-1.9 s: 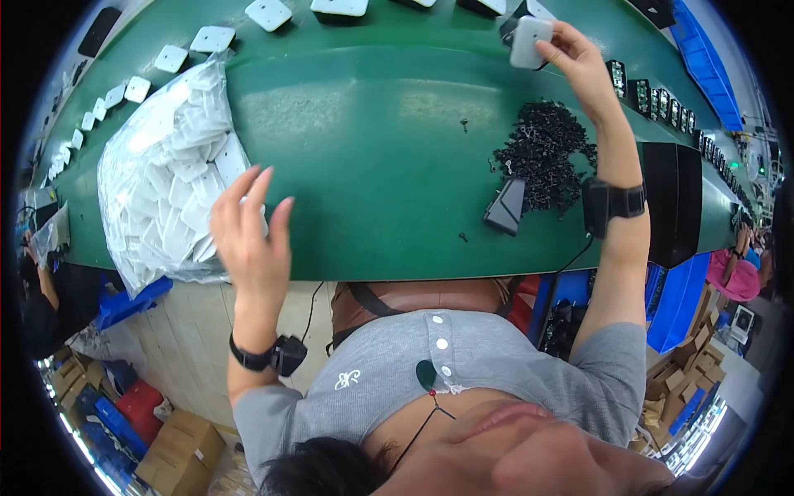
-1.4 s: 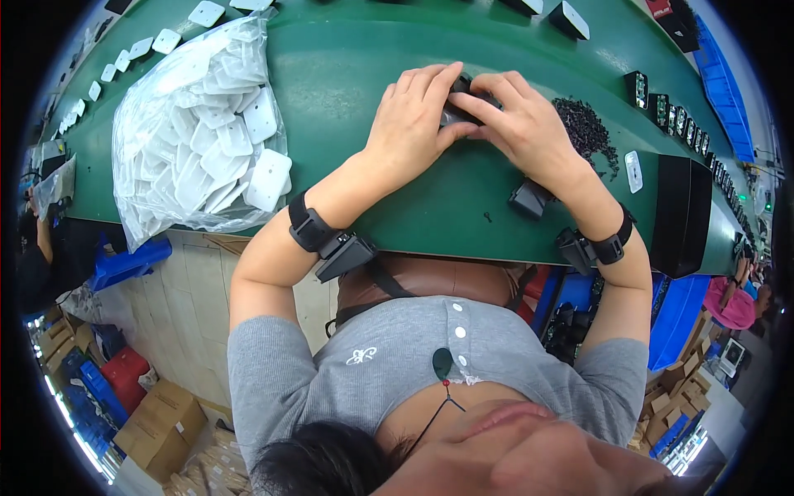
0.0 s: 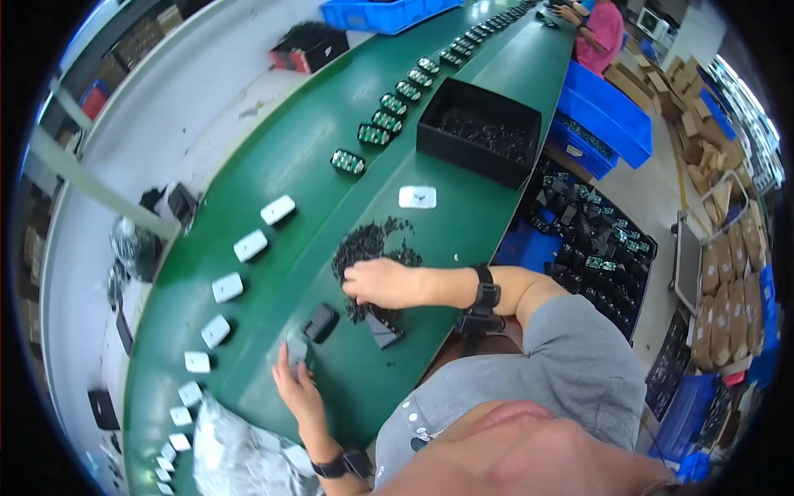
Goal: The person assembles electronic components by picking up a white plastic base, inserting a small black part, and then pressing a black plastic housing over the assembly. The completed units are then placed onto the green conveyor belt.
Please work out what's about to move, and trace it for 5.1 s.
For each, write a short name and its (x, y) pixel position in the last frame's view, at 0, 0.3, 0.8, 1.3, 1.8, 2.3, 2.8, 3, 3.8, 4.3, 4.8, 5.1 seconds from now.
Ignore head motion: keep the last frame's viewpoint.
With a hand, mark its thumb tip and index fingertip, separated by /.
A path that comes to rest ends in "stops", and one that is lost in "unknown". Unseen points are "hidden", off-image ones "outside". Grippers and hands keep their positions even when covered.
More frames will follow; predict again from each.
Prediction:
black plastic housing: (320, 322) (320, 322) (320, 322) (320, 322) (320, 322) (320, 322) (320, 322) (320, 322) (309, 292) (325, 280) (313, 263) (302, 268)
white plastic base: (295, 352) (279, 353) (302, 330) (289, 300) (282, 311) (285, 310) (285, 322) (295, 320) (289, 329) (291, 318) stops
small black part: hidden hidden hidden (302, 305) (300, 308) (300, 311) (303, 316) (301, 318) (295, 325) (302, 311) stops
left hand: (296, 365)/(284, 344) (280, 362)/(265, 347) (302, 344)/(297, 328) (302, 315)/(293, 300) (298, 318)/(295, 308) (301, 319)/(302, 313) (299, 325)/(302, 322) (303, 326)/(306, 323) (316, 324)/(280, 319) (311, 330)/(290, 314) stops
right hand: (360, 301)/(356, 291) (358, 305)/(358, 298) (327, 275)/(328, 269) (305, 299)/(300, 298) (303, 307)/(303, 302) (306, 307)/(308, 302) (304, 306)/(300, 288) (313, 319)/(310, 302) (309, 295)/(293, 283) (337, 279)/(314, 279) (300, 251)/(303, 238) (321, 262)/(295, 256)

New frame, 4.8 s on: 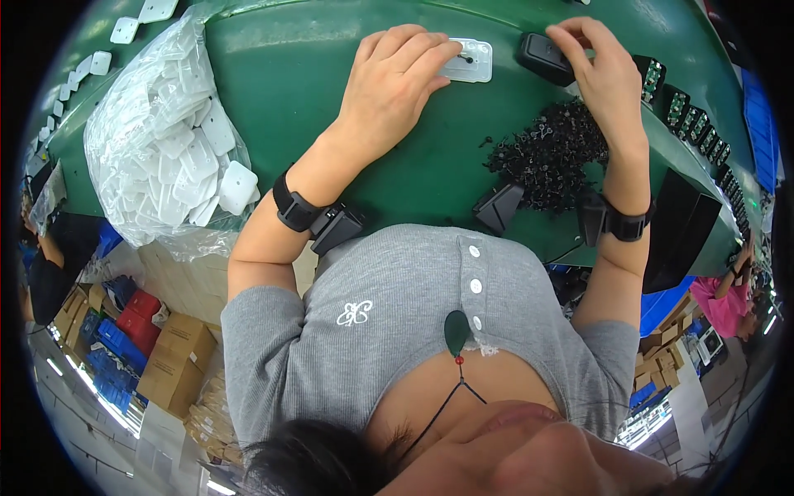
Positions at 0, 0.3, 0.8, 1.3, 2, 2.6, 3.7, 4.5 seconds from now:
black plastic housing: (546, 58) (545, 53) (460, 66) (478, 54) (541, 11) outside hidden hidden
white plastic base: (464, 61) (467, 63) hidden hidden (626, 7) outside hidden hidden
white plastic base: (237, 188) (237, 188) (237, 188) (237, 188) (237, 188) (237, 188) (412, 114) (463, 78)
small black part: hidden hidden (391, 142) (391, 142) (391, 142) (391, 142) (455, 93) (457, 81)
left hand: (440, 78)/(458, 48) (441, 76)/(464, 43) (414, 68)/(447, 40) (438, 66)/(459, 34) (453, 30)/(450, 5) (368, 158)/(369, 135) (421, 98)/(424, 77) (451, 87)/(455, 82)
right hand: (556, 35)/(570, 33) (555, 75)/(555, 36) (488, 81)/(469, 43) (495, 70)/(478, 28) outside unknown

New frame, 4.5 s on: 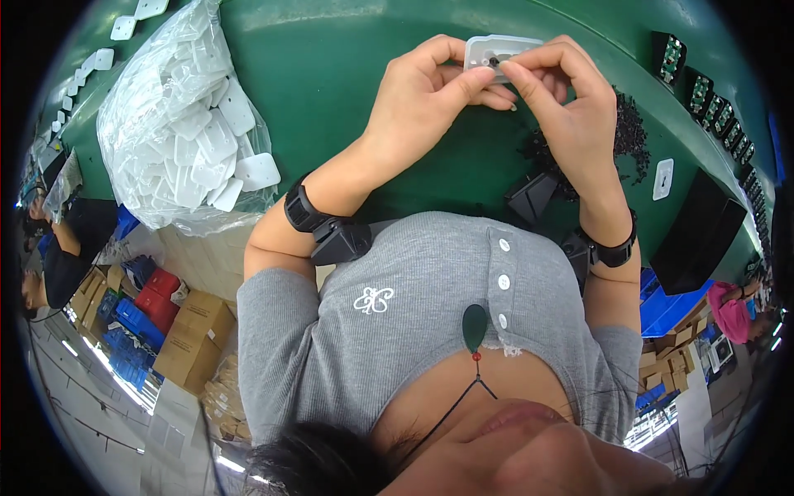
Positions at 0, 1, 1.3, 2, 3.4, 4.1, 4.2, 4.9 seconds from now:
white plastic base: (501, 58) (512, 80) (520, 63) (497, 41) hidden (651, 14) (648, 17) hidden
small black part: (494, 61) (502, 58) (505, 58) (492, 33) hidden hidden hidden hidden
black plastic housing: hidden hidden hidden (623, 36) (507, 47) hidden hidden hidden
white plastic base: (257, 171) (257, 171) (257, 171) (257, 171) (257, 171) (257, 171) (257, 171) (279, 133)
left hand: (486, 67)/(490, 62) (492, 77)/(495, 73) (476, 47)/(487, 41) (485, 63)/(495, 4) (464, 68)/(466, 28) (281, 162)/(265, 130) (256, 175)/(252, 138) (265, 152)/(267, 119)
right hand: (510, 69)/(519, 68) (502, 83)/(527, 76) (523, 75)/(538, 60) (646, 46)/(653, 10) (533, 56)/(515, 15) (659, 7)/outside (653, 3)/outside (659, 45)/(665, 32)

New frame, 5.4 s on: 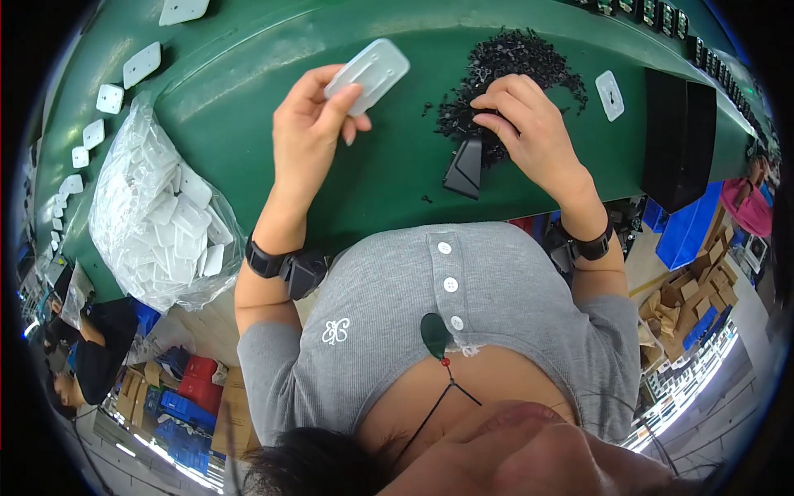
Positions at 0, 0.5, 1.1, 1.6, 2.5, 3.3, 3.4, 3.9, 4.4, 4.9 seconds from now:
white plastic base: (368, 76) (386, 79) (436, 47) (423, 49) (398, 63) (336, 84) (339, 85) (354, 80) (364, 78) (355, 82)
small black part: hidden hidden (451, 70) (424, 58) (392, 71) (332, 77) (335, 78) (349, 77) (352, 77) (356, 78)
black plastic housing: (464, 169) (464, 169) (464, 169) (464, 169) (464, 169) (464, 169) (464, 169) (467, 125) (465, 17) (388, 45)
left hand: (350, 86)/(354, 71) (371, 86)/(373, 55) (436, 77)/(442, 54) (417, 71)/(421, 42) (388, 80)/(386, 79) (313, 54)/(326, 53) (316, 53)/(328, 52) (374, 84)/(338, 44) (346, 104)/(357, 61) (331, 103)/(330, 57)
right hand: (484, 116)/(483, 101) (479, 115)/(480, 107) (463, 66)/(457, 67) (439, 60)/(434, 53) (411, 72)/(433, 44) (538, 127)/(547, 99) (520, 152)/(522, 118) (467, 159)/(458, 134) (469, 35)/(444, 3) (419, 59)/(392, 34)

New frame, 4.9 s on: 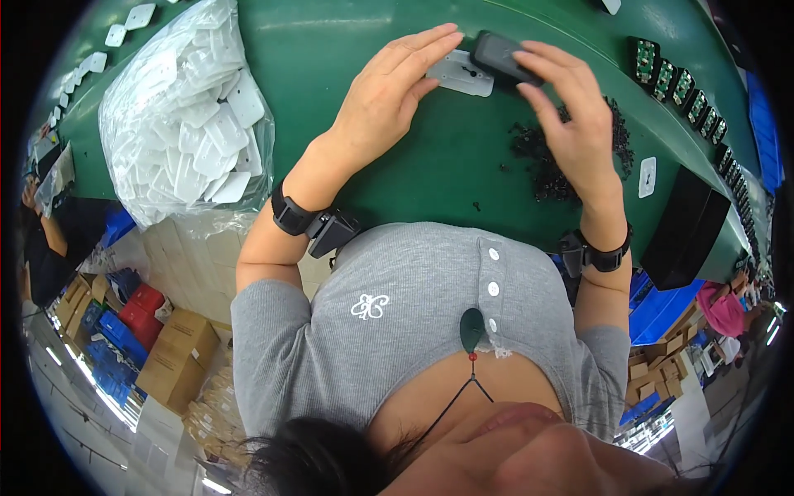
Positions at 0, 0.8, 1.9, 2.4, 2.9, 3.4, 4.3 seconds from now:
white plastic base: (462, 74) hidden (634, 5) (641, 4) hidden hidden hidden
black plastic housing: (504, 58) (483, 73) hidden (625, 0) hidden hidden hidden
white plastic base: hidden (245, 105) (255, 88) (369, 86) (399, 67) (460, 63) (500, 48)
small black part: hidden hidden (531, 52) (531, 52) (531, 52) (532, 62) (505, 74)
left hand: (431, 82)/(462, 43) (449, 91)/(456, 49) (257, 111)/(253, 85) (359, 79)/(339, 40) (415, 91)/(379, 53) (448, 80)/(469, 60) (484, 75)/(509, 62)
right hand: (530, 84)/(525, 53) (500, 78)/(489, 43) outside (665, 10)/outside (588, 81)/(593, 70) (533, 55)/(535, 48) (512, 81)/(507, 74)

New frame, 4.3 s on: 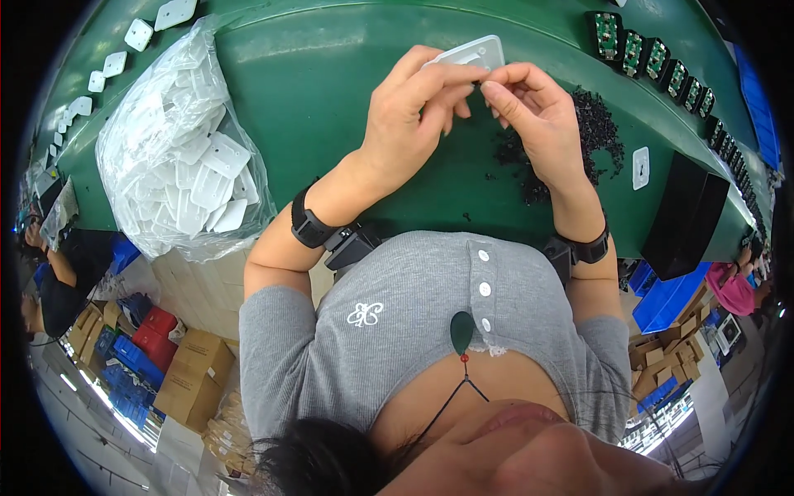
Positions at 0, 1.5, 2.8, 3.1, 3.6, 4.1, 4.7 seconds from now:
white plastic base: (471, 58) (473, 87) hidden hidden (448, 61) (622, 7) hidden
small black part: (480, 83) (463, 85) hidden hidden hidden hidden hidden
black plastic housing: hidden hidden (430, 77) (422, 79) (432, 38) outside hidden
left hand: (458, 87)/(481, 72) (430, 73)/(437, 64) (376, 92)/(405, 59) (375, 98)/(406, 67) (425, 79)/(411, 54) (221, 144)/(194, 142) (232, 151)/(216, 143)
right hand: (488, 90)/(482, 83) (480, 91)/(497, 75) (460, 89)/(436, 57) (451, 93)/(425, 63) (463, 62)/(459, 18) (632, 7)/outside outside

